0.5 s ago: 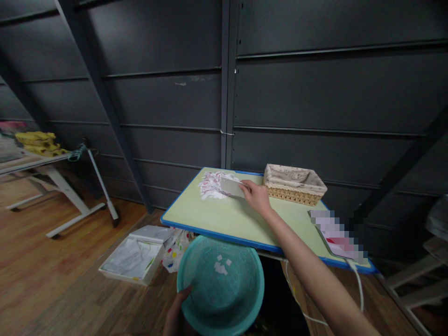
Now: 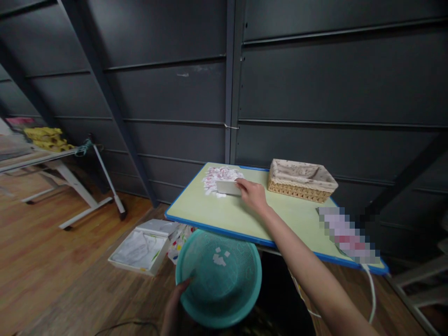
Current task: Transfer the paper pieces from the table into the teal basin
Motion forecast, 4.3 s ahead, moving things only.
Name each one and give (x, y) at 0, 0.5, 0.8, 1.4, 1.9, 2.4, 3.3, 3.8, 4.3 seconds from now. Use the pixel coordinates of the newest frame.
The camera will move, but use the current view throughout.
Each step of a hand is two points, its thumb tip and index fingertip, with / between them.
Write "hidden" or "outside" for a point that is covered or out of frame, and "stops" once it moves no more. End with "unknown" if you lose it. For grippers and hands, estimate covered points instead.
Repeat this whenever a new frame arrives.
white scraper card: (229, 188) (231, 190) (233, 190) (235, 190) (236, 189) (235, 191) (235, 194) (241, 195) (243, 194)
left hand: (194, 281)/(194, 278) (191, 279)/(190, 273) (191, 279)/(190, 273) (189, 279)/(190, 273) (191, 279)/(191, 272) (191, 279)/(191, 271) (189, 277)/(184, 263) unknown
right hand: (238, 185)/(234, 182) (240, 187)/(236, 183) (242, 186)/(238, 183) (245, 184)/(242, 180) (245, 184)/(243, 180) (243, 185)/(240, 182) (244, 185)/(240, 183) (248, 184)/(244, 182) (251, 183)/(246, 183)

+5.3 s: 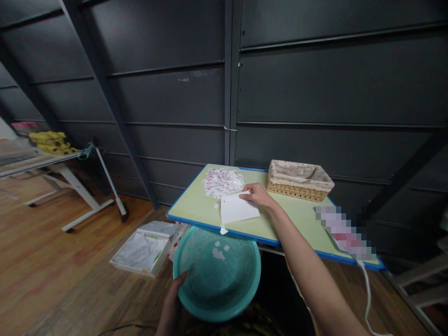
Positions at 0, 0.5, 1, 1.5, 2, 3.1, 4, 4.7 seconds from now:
white scraper card: (239, 207) (235, 195) (232, 195) (232, 200) (241, 205) (242, 188) (245, 193) (249, 191)
right hand: (241, 197)/(242, 197) (242, 185)/(243, 185) (239, 187)/(240, 187) (237, 192)/(238, 190) (241, 193)/(240, 192) (250, 180)/(249, 180) (252, 183)/(249, 181) (257, 182)/(255, 180)

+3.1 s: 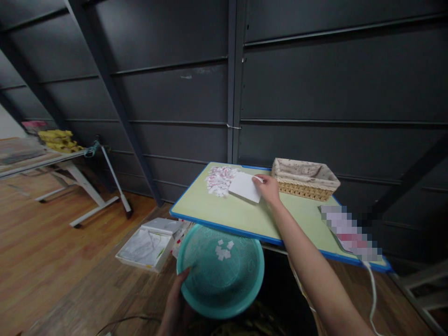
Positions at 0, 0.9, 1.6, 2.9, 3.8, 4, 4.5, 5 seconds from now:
white scraper card: (245, 187) (247, 191) (252, 189) (247, 192) (254, 188) (254, 189) stops
left hand: (193, 269)/(190, 256) (195, 270)/(197, 266) stops
right hand: (253, 178)/(252, 178) (255, 181)/(252, 180) (260, 180)/(258, 179) (255, 182)/(253, 181) (265, 180)/(262, 179) (264, 180)/(262, 179) (264, 179)/(262, 179) (261, 181)/(258, 181)

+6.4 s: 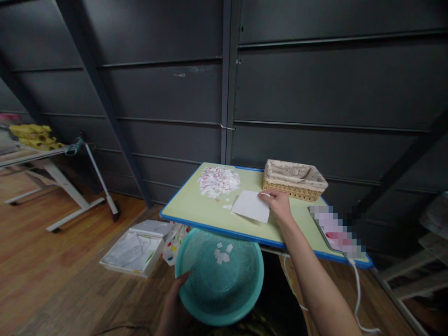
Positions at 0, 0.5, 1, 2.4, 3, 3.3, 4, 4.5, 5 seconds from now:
white scraper card: (251, 206) (245, 206) (245, 210) (245, 193) (238, 202) (237, 201) (237, 206) (237, 209) (239, 195)
left hand: (192, 274)/(193, 256) (195, 272)/(196, 263) (193, 269)/(189, 258) (193, 269)/(191, 257) (192, 265)/(190, 255) (191, 270)/(191, 258) (192, 266)/(195, 259) stops
right hand: (261, 196)/(260, 197) (253, 196)/(252, 197) (252, 199)/(250, 199) (256, 189)/(253, 193) (248, 201)/(245, 205) (245, 202)/(248, 209) (243, 208)/(249, 212) (242, 213)/(246, 217) (247, 196)/(246, 199)

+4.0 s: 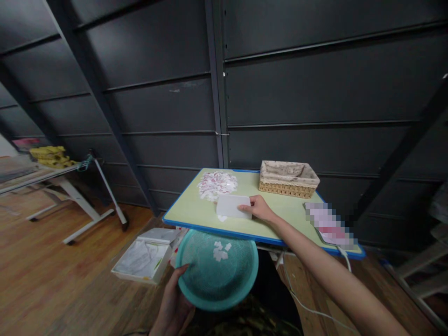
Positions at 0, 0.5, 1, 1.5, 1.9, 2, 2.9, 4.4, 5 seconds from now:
teal plastic basin: (217, 267) (218, 267) (218, 267) (220, 269) (221, 272) (221, 272) (222, 275) (218, 270) (218, 271)
white scraper card: (234, 207) (233, 211) (236, 197) (238, 192) (233, 192) (235, 192) (237, 190) (229, 215) (241, 192)
right hand: (238, 208)/(246, 212) (238, 214)/(243, 217) (243, 198)/(243, 200) (243, 195)/(246, 198) (240, 192)/(243, 195) (242, 191)/(245, 195) (243, 190)/(246, 196) (236, 216)/(236, 216) (247, 189)/(250, 194)

